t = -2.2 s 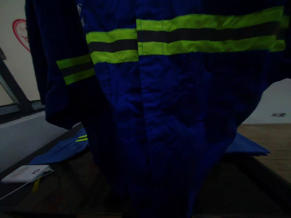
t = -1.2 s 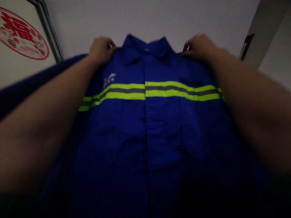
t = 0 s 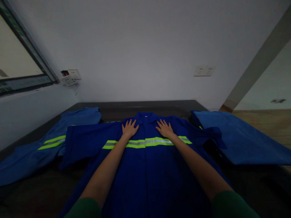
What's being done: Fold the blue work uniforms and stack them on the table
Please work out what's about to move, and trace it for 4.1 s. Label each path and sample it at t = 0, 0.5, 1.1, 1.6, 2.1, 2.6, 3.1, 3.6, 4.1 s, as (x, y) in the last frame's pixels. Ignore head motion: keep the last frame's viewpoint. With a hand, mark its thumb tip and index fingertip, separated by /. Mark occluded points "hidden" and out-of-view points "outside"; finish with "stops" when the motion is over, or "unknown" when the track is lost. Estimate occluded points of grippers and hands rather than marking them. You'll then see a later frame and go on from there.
dark blue work shirt with reflective stripes: (146, 167) (145, 167) (145, 167) (145, 165) (144, 165) (144, 164) (145, 165) (144, 168) (144, 160)
left hand: (139, 125)/(135, 120) (117, 123)/(119, 119) (103, 125)/(104, 124) (98, 122)/(99, 123) (129, 117)/(132, 115) (141, 120)/(142, 116) (140, 129)/(141, 125) (123, 138)/(121, 131) (122, 132)/(123, 127)
right hand: (156, 127)/(157, 121) (157, 124)/(158, 120) (130, 128)/(131, 123) (130, 128)/(131, 123) (152, 117)/(150, 117) (150, 126)/(150, 120) (151, 125)/(151, 120) (140, 149)/(141, 138) (142, 139)/(141, 131)

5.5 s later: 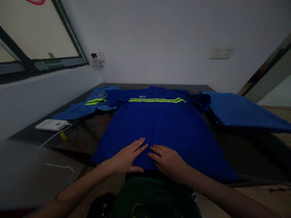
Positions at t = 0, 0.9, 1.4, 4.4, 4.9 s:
dark blue work shirt with reflective stripes: (154, 122) (155, 123) (155, 122) (154, 117) (153, 110)
left hand: (142, 171)/(149, 145) (146, 166)/(156, 157) (152, 173)/(161, 154) unknown
right hand: (155, 163)/(146, 155) (164, 164)/(154, 158) (163, 171)/(157, 169) (152, 88)/(154, 88) (151, 105)/(152, 101)

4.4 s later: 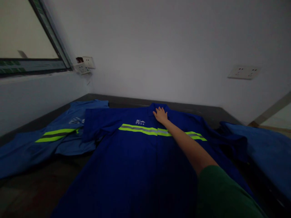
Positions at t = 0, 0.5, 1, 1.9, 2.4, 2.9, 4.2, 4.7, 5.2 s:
dark blue work shirt with reflective stripes: (156, 156) (157, 159) (157, 167) (157, 181) (157, 185) (157, 182) outside (195, 211) outside
right hand: (154, 111)/(156, 109) (154, 150)/(154, 137) (174, 173)/(171, 155) (177, 180)/(172, 162) outside outside unknown

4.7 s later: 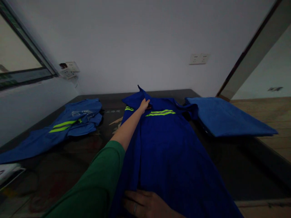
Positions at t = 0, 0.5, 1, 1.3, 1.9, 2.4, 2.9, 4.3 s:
dark blue work shirt with reflective stripes: (157, 139) (158, 139) (154, 144) (153, 143) (154, 139) (155, 141) (155, 140) (152, 131)
left hand: (149, 100)/(150, 99) (145, 117)/(148, 115) outside/(131, 199) outside/(135, 205) outside/(147, 206) outside/(143, 208) outside/(147, 214) (134, 114)/(133, 110)
right hand: outside outside outside outside (151, 122)/(148, 117) (146, 112)/(146, 113) (146, 117)/(145, 117) (149, 120)/(146, 116)

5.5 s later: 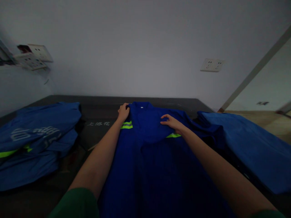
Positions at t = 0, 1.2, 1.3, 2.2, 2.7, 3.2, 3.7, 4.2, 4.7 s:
left hand: (128, 108)/(130, 106) (131, 112)/(127, 109) (131, 112)/(127, 109) (137, 132)/(141, 128) (142, 140)/(142, 138) (141, 136)/(141, 137) (142, 138)/(143, 137) (141, 136)/(145, 129) (140, 135)/(144, 129)
right hand: (161, 123)/(160, 118) (169, 140)/(165, 137) (169, 140)/(165, 136) (146, 137)/(141, 136) (145, 140)/(143, 137) (145, 141)/(142, 137) (144, 140)/(145, 136) (147, 141)/(145, 138) (142, 143)/(145, 138)

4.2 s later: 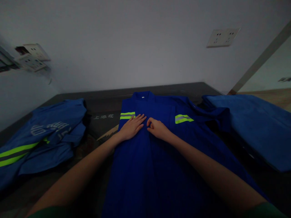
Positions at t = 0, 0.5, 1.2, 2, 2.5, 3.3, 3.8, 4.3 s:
left hand: (143, 125)/(146, 118) (142, 124)/(146, 118) (142, 125)/(144, 126) (142, 124)/(143, 127) (143, 124)/(145, 124) (146, 128)/(146, 128) (148, 128)/(147, 130) (146, 126)/(149, 119)
right hand: (149, 129)/(147, 126) (145, 131)/(147, 126) (148, 128)/(146, 126) (149, 127)/(145, 124) (149, 124)/(147, 124) (150, 136)/(148, 132) (155, 134)/(152, 136) (147, 129)/(150, 128)

